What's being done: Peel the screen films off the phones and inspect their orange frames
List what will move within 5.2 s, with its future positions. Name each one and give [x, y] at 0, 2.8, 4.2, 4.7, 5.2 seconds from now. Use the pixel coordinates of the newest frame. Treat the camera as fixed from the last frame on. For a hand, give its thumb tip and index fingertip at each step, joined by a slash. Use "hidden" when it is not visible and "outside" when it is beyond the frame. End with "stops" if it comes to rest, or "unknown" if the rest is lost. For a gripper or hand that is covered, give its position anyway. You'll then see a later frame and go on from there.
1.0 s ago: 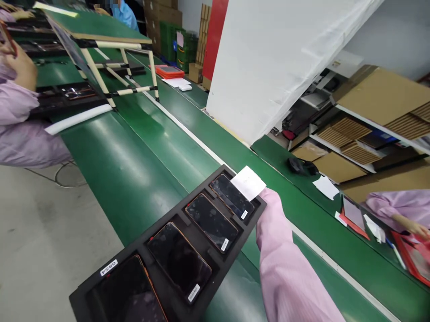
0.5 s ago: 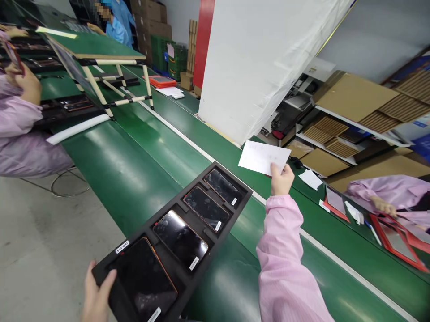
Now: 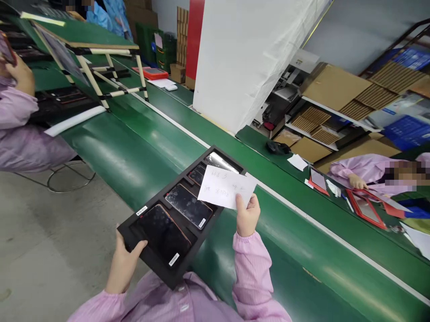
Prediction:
black foam tray of phones: [183, 211] [256, 279] [249, 276] [259, 280] [259, 280]
white paper slip: [227, 188] hidden [318, 280] outside outside
clear screen film: [163, 235] [233, 253] [220, 244] [228, 251] [228, 251]
clear screen film: [189, 207] [255, 271] [242, 267] [249, 270] [249, 270]
clear screen film: [200, 176] [275, 292] [262, 286] [270, 286] [270, 286]
left hand: [145, 235]/[122, 222] [220, 260]/[219, 245] [205, 252]/[201, 241] [216, 266]/[217, 252] [223, 283]/[224, 255]

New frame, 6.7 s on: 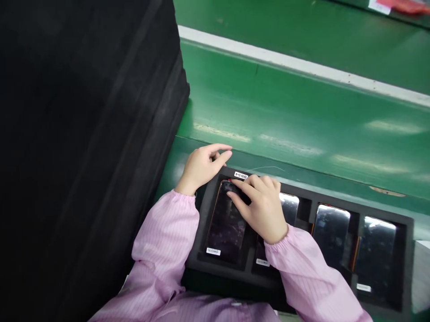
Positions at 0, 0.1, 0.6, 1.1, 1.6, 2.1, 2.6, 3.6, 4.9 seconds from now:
clear screen film: [226, 222] [226, 221] [237, 228] [232, 226] [202, 237] [198, 241] [195, 246] [218, 224] [225, 223]
left hand: [230, 151]/[233, 149] [228, 150]/[233, 148] [225, 149]/[232, 151] [228, 149]/[227, 161] [228, 152]/[227, 163] [228, 155]/[228, 163] [228, 155]/[228, 162] [226, 154]/[230, 151] [229, 155]/[230, 149]
right hand: [229, 189]/[231, 181] [232, 189]/[231, 184] [258, 199]/[261, 205] [253, 202]/[256, 208] [202, 252]/[195, 253] [199, 261]/[196, 262] [204, 268]/[190, 268] [233, 225]/[221, 210] [288, 214]/[286, 198]

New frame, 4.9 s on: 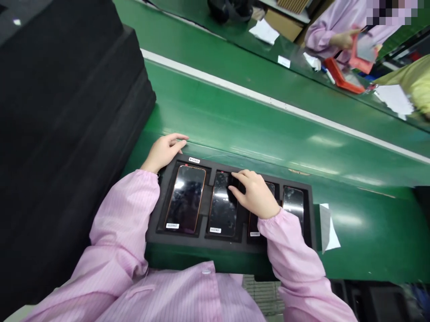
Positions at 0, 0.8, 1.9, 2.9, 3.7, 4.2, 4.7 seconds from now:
right hand: [231, 185]/[231, 175] [224, 181]/[223, 175] [224, 180]/[220, 173] [248, 184]/[248, 188] [236, 187]/[231, 175] [222, 192]/[215, 186] [225, 196]/[213, 183]

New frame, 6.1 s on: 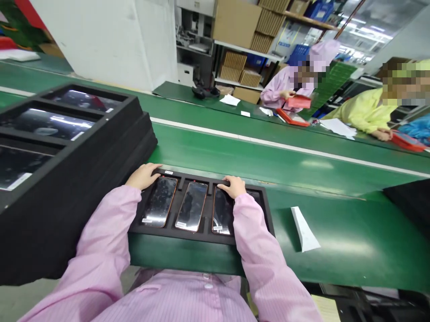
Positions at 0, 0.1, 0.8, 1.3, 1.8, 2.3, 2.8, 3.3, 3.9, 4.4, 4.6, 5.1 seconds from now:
clear screen film: [222, 211] [222, 211] [222, 211] [222, 211] [222, 211] [209, 207] [211, 204] [209, 215] [209, 204] [206, 201] [197, 204] [194, 205]
left hand: [162, 174]/[164, 166] [157, 174]/[160, 165] [204, 176]/[200, 176] [180, 165]/[175, 170] [208, 175]/[206, 178] [201, 174]/[197, 177] [200, 190]/[203, 175] [199, 205]/[203, 173] [203, 206]/[203, 173] [201, 197]/[203, 176] stops
right hand: [219, 186]/[223, 182] [218, 185]/[222, 179] [224, 193]/[228, 190] [211, 189]/[211, 183] [210, 187]/[209, 183] [207, 188]/[205, 186] [224, 194]/[225, 193] [218, 204]/[217, 205] [214, 194]/[210, 186] [203, 188]/[197, 187] [205, 187]/[199, 184] [207, 186]/[202, 183]

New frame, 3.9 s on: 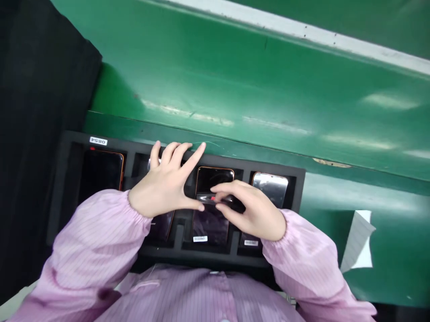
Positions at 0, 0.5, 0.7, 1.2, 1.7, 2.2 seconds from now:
clear screen film: [210, 216] [203, 214] [187, 213] [182, 213] [208, 203] [219, 215]
left hand: [202, 205]/[205, 144] [200, 189]/[207, 147] [199, 189]/[207, 147] [201, 192]/[207, 148] [195, 189]/[206, 147] [188, 189]/[204, 150]
right hand: [221, 203]/[213, 190] [200, 188]/[186, 186] [206, 181]/[194, 174] [210, 179]/[201, 169] [216, 187]/[209, 163] [246, 196]/[240, 206]

